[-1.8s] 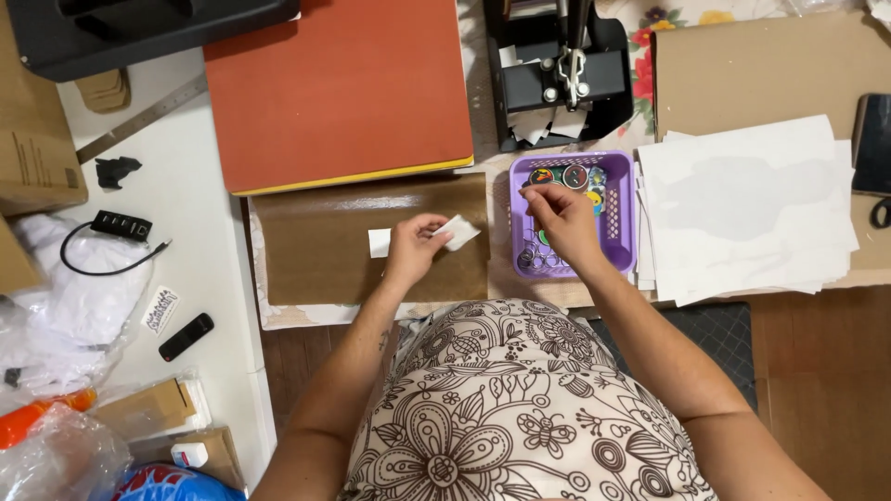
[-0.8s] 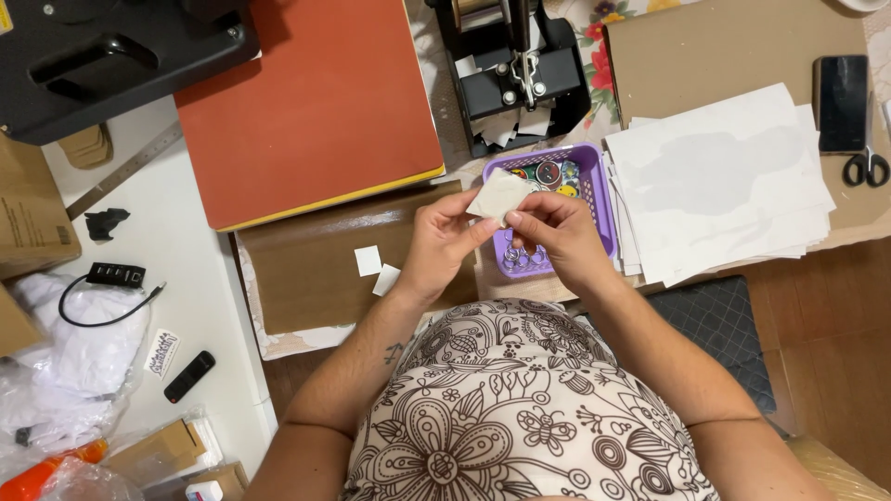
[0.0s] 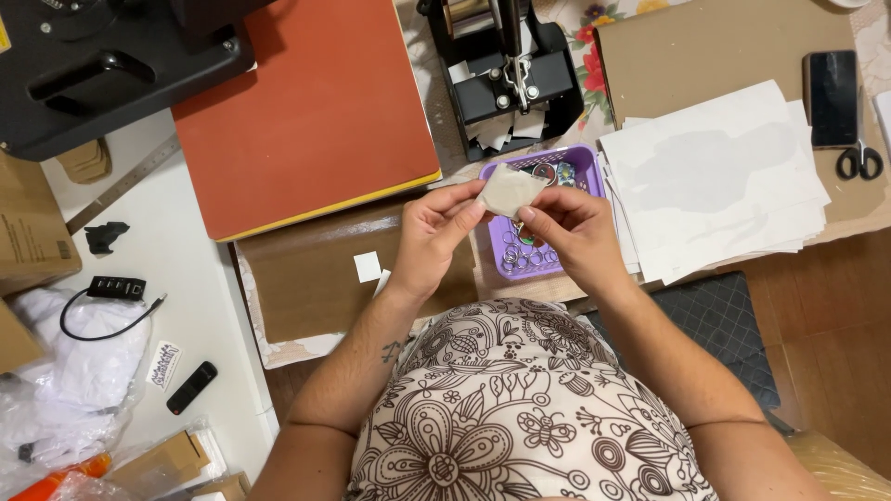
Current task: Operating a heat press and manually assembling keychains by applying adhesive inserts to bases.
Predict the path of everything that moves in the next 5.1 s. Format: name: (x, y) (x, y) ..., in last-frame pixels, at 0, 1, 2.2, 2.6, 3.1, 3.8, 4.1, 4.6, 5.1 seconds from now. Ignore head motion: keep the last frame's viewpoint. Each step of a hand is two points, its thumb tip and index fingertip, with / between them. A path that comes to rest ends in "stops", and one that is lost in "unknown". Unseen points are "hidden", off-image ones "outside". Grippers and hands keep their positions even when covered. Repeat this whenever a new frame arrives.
white folded paper square: (511, 191) (499, 209) (520, 229) (520, 233) (524, 218) (497, 213) (499, 213) (496, 217) (490, 222)
left hand: (486, 204)/(488, 177) (496, 209)/(494, 185) (510, 247)/(510, 247) (511, 255)/(512, 252) (516, 224)/(517, 215) (504, 204)/(488, 160) (505, 206)/(490, 163) (504, 209)/(491, 162) (496, 214)/(489, 171)
right hand: (519, 210)/(521, 208) (528, 207)/(527, 207) (574, 210)/(575, 190) (554, 223)/(566, 194) (553, 208)/(556, 194) (526, 216)/(528, 212) (522, 217)/(527, 215) (532, 212)/(521, 223) (519, 217)/(511, 229)

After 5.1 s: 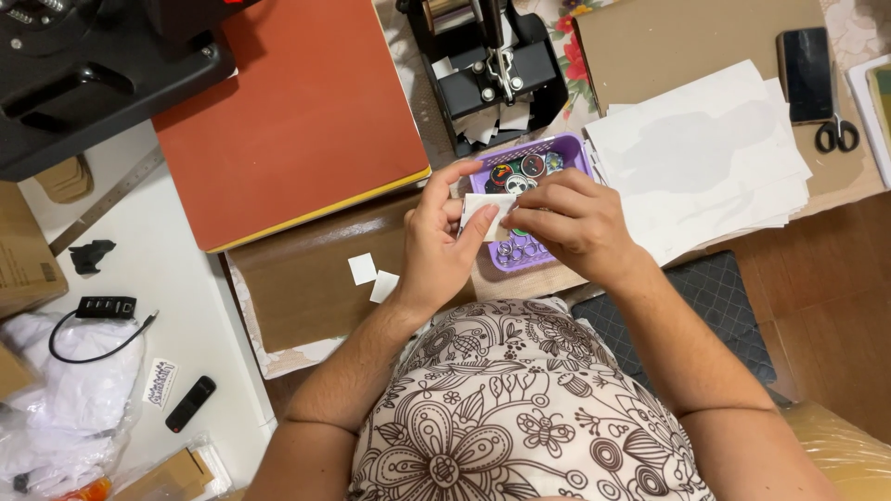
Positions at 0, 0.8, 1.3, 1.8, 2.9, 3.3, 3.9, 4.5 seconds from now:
white folded paper square: (487, 214) (481, 215) (479, 213) (481, 209) (476, 210) (473, 211) (469, 201) (490, 184)
left hand: (493, 206)/(483, 163) (486, 206)/(481, 168) (483, 205)/(476, 168) (484, 201)/(477, 165) (484, 199)/(469, 162) (481, 199)/(469, 166) (470, 187)/(464, 170) (508, 210)/(487, 158)
right hand: (516, 208)/(508, 220) (504, 209)/(504, 216) (505, 209)/(503, 214) (509, 207)/(500, 214) (495, 208)/(499, 199) (493, 214)/(498, 209) (527, 184)/(517, 165) (509, 185)/(508, 180)

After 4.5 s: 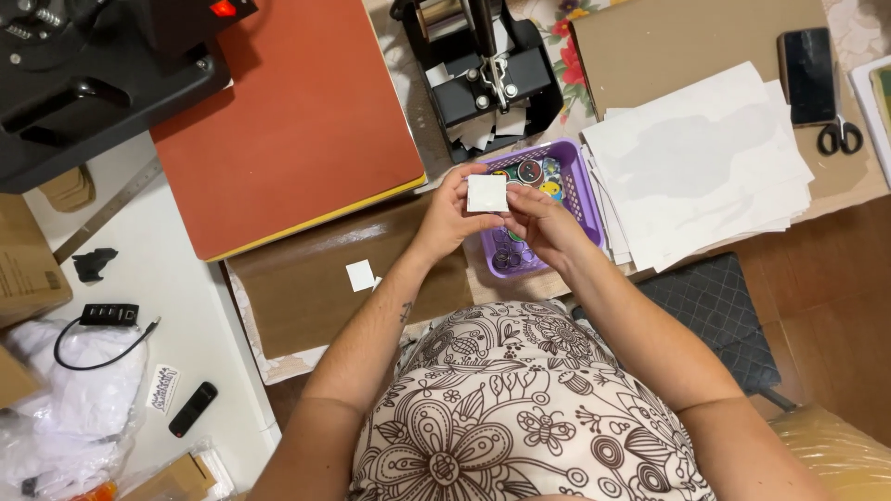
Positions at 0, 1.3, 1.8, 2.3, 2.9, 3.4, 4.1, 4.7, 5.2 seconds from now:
white folded paper square: (487, 193) (499, 197) (491, 199) (489, 184) (479, 136) hidden hidden hidden hidden
white folded paper square: (377, 284) (377, 284) (377, 284) (377, 284) (382, 288) (384, 290) (417, 240) (437, 230) (457, 229)
left hand: (505, 220)/(484, 168) (515, 220)/(499, 175) (507, 221)/(487, 178) (505, 222)/(470, 165) (404, 264)/(397, 250) (392, 293)/(369, 278) (417, 230)/(411, 224) (462, 239)/(448, 201) (473, 237)/(460, 197)
right hand: (506, 194)/(505, 189) (527, 199)/(531, 176) (553, 190)/(560, 167) (508, 199)/(508, 205) (484, 124)/(485, 127) (486, 167)/(485, 164) (443, 233)/(439, 218) (460, 218)/(467, 200) (486, 201)/(491, 194)

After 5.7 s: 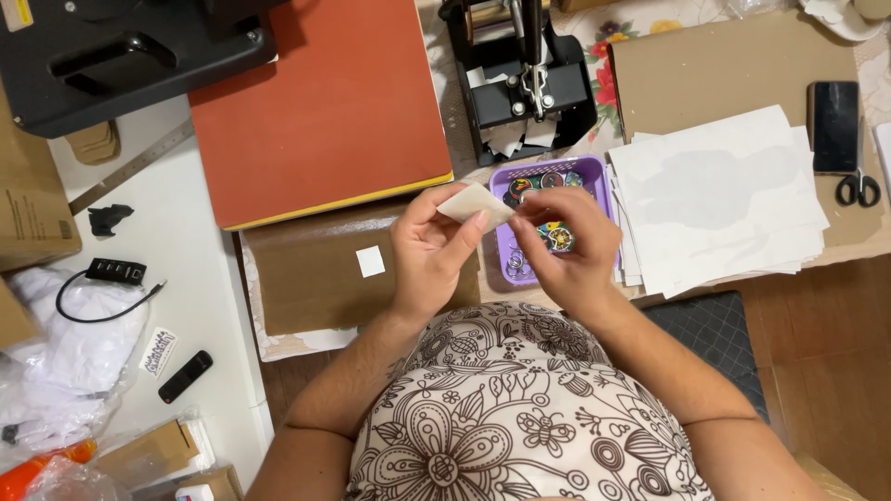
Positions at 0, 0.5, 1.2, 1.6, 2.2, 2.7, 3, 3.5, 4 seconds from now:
white folded paper square: (476, 207) (482, 211) (481, 212) (485, 218) (489, 222) (494, 200) (513, 197) (527, 204) (534, 200)
left hand: (483, 216)/(470, 191) (495, 226)/(488, 187) (487, 229)/(484, 184) (485, 231)/(485, 190) (491, 227)/(488, 188) (498, 208)/(492, 172) (525, 237)/(506, 176) (528, 235)/(522, 183) (525, 227)/(526, 179)
right hand: (510, 217)/(524, 195) (516, 213)/(511, 213) (507, 214)/(510, 210) (510, 213)/(515, 222) (519, 208)/(500, 208) (514, 196)/(511, 195) (526, 189)/(528, 200) (535, 198)/(530, 210) (564, 188)/(549, 195)

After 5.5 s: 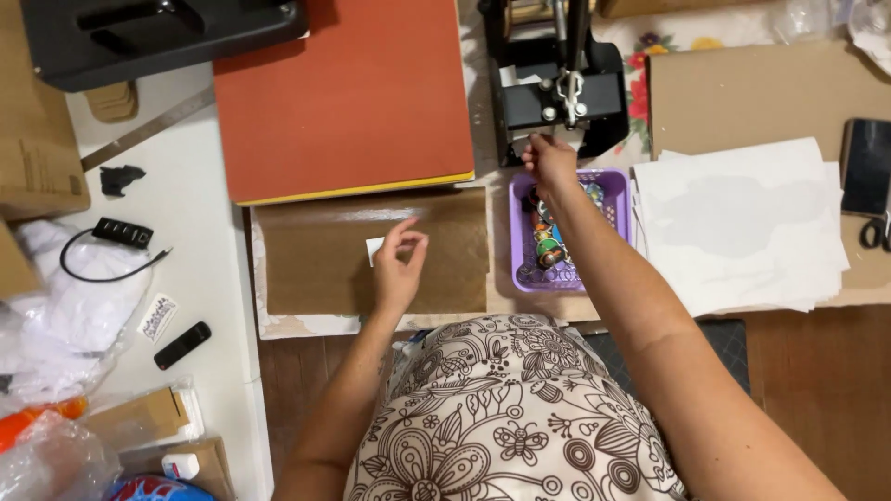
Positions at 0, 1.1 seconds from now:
white folded paper square: (376, 250) (451, 212)
left hand: (423, 242)/(416, 219) (439, 214)/(437, 197)
right hand: (531, 135)/(529, 138) (504, 226)/(504, 220)

